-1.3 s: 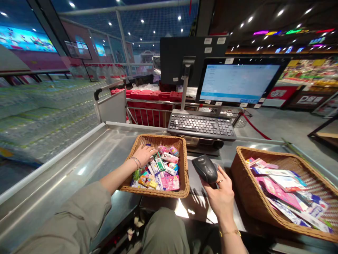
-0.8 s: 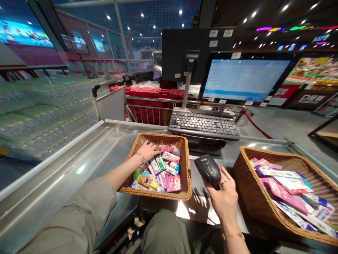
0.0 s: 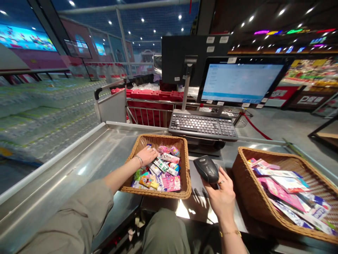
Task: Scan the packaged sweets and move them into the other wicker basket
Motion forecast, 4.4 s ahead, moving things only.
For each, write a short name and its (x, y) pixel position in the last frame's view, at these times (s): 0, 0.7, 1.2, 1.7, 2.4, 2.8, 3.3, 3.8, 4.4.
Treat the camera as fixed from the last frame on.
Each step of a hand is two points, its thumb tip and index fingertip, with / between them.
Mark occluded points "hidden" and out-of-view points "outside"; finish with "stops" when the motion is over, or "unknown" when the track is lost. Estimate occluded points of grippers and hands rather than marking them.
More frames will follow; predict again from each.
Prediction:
black handheld barcode scanner: (206, 169) (212, 173) (220, 173) (236, 179) (241, 183) (239, 183) (240, 185) (239, 186) (248, 187)
long green sweets box: (160, 165) (167, 164) (181, 155) (209, 158) (225, 156) (227, 156) (228, 156) (229, 154) (235, 154)
left hand: (154, 156)/(156, 156) (156, 161)/(162, 156) (166, 156)/(173, 148) (189, 157)/(199, 147) (204, 154)/(214, 144) (207, 154)/(216, 144) (208, 154)/(217, 145) (207, 152)/(216, 143) (211, 152)/(221, 142)
right hand: (205, 179)/(208, 172) (210, 181)/(213, 174) (218, 185)/(221, 176) (236, 193)/(238, 185) (245, 196)/(248, 187) (244, 195)/(246, 188) (244, 195)/(245, 187) (245, 197)/(245, 192) (250, 198)/(254, 189)

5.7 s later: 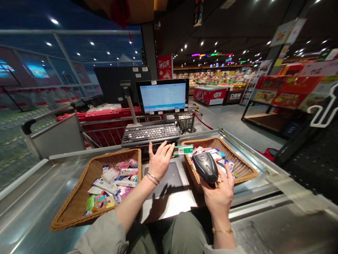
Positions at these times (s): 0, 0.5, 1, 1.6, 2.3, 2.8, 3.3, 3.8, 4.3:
black handheld barcode scanner: (205, 167) (230, 168) (245, 166) (216, 162) (161, 164) (150, 172) stops
long green sweets box: (183, 150) (195, 153) (213, 152) (212, 156) (210, 160) stops
left hand: (172, 154)/(176, 144) (183, 154)/(188, 146) (211, 152)/(209, 139) (182, 165)/(180, 152) (128, 177)/(129, 164) (113, 184)/(119, 172) (111, 189)/(118, 178) (109, 192)/(118, 189) (112, 193)/(116, 193)
right hand: (202, 175)/(210, 165) (219, 173)/(236, 169) (232, 168)/(247, 170) (207, 166)/(219, 163) (160, 173)/(163, 166) (150, 182)/(152, 179) stops

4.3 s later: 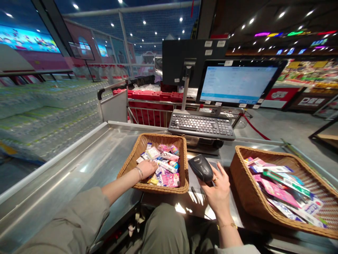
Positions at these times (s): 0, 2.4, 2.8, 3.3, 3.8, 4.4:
black handheld barcode scanner: (201, 169) (206, 170) (207, 170) (208, 170) (211, 171) (216, 171)
long white and blue sweets pack: (166, 167) (166, 165) (168, 166) (169, 158) (175, 149) (193, 146)
left hand: (154, 168)/(157, 170) (158, 170)/(157, 164) (155, 164)/(157, 162) (158, 157)/(161, 155) (163, 151)/(167, 146) (179, 149)/(181, 145)
right hand: (200, 178)/(202, 175) (205, 180)/(207, 176) (206, 180)/(208, 175) (208, 180)/(209, 176) (211, 181)/(212, 175) (216, 181)/(219, 175)

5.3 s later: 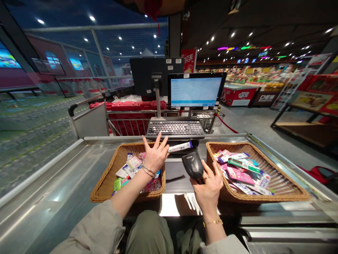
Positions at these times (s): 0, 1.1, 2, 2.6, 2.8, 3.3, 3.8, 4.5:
black handheld barcode scanner: (193, 166) (197, 166) (201, 165) (213, 165) (219, 165) (232, 167) (251, 171) (280, 181)
long white and blue sweets pack: (181, 147) (185, 147) (187, 146) (194, 145) (198, 146) (206, 146) (216, 149) (251, 192)
left hand: (168, 151)/(171, 148) (174, 150)/(177, 147) (175, 149)/(178, 146) (182, 149)/(186, 145) (186, 149)/(189, 145) (195, 150)/(198, 146) (206, 152)/(208, 148) (239, 163)/(237, 148)
right hand: (193, 174)/(195, 169) (198, 175)/(199, 170) (201, 174)/(204, 168) (212, 174)/(218, 164) (216, 174)/(223, 165) (228, 174)/(237, 167) (241, 175)/(260, 173) (263, 181)/(279, 186)

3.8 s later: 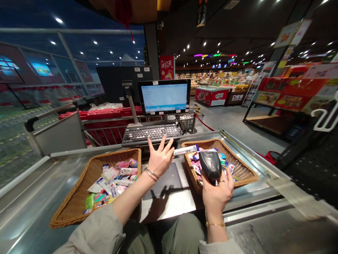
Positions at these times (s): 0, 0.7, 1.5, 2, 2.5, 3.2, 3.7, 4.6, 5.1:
black handheld barcode scanner: (210, 165) (232, 170) (210, 166) (173, 165) (154, 169) (144, 177) stops
long white and blue sweets pack: (186, 150) (221, 183) stops
yellow sweets pack: hidden hidden hidden hidden hidden (110, 202) (110, 202) (112, 197) (109, 184)
left hand: (175, 154)/(176, 150) (203, 159)/(201, 146) (174, 167)/(172, 152) (143, 175)/(141, 161) unknown
right hand: (203, 171)/(217, 166) (220, 173)/(232, 175) (201, 172)/(215, 168) (170, 174)/(175, 168) (153, 179)/(155, 173) (146, 186)/(146, 180) stops

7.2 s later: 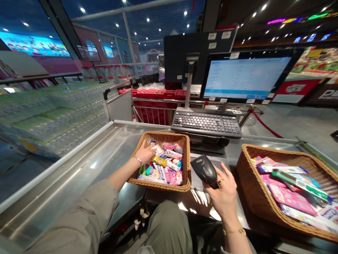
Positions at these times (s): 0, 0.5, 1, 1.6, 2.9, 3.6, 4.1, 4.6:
black handheld barcode scanner: (204, 170) (209, 171) (229, 174) (242, 179) (243, 180) (256, 184) (300, 193) outside
yellow sweets pack: (160, 162) (167, 156) (195, 151) (217, 147) (224, 147) (232, 148) (257, 154) (286, 166)
left hand: (153, 159)/(155, 158) (161, 155)/(162, 153) (186, 153)/(185, 149) (205, 148)/(203, 145) (209, 148)/(209, 145) (218, 149)/(217, 146) (239, 155)/(237, 151) (264, 166)/(261, 161)
right hand: (205, 179)/(206, 175) (210, 180)/(212, 176) (230, 186)/(232, 180) (247, 193)/(248, 183) (246, 193)/(249, 184) (259, 196)/(263, 185) (292, 203)/(320, 195) (323, 210)/outside

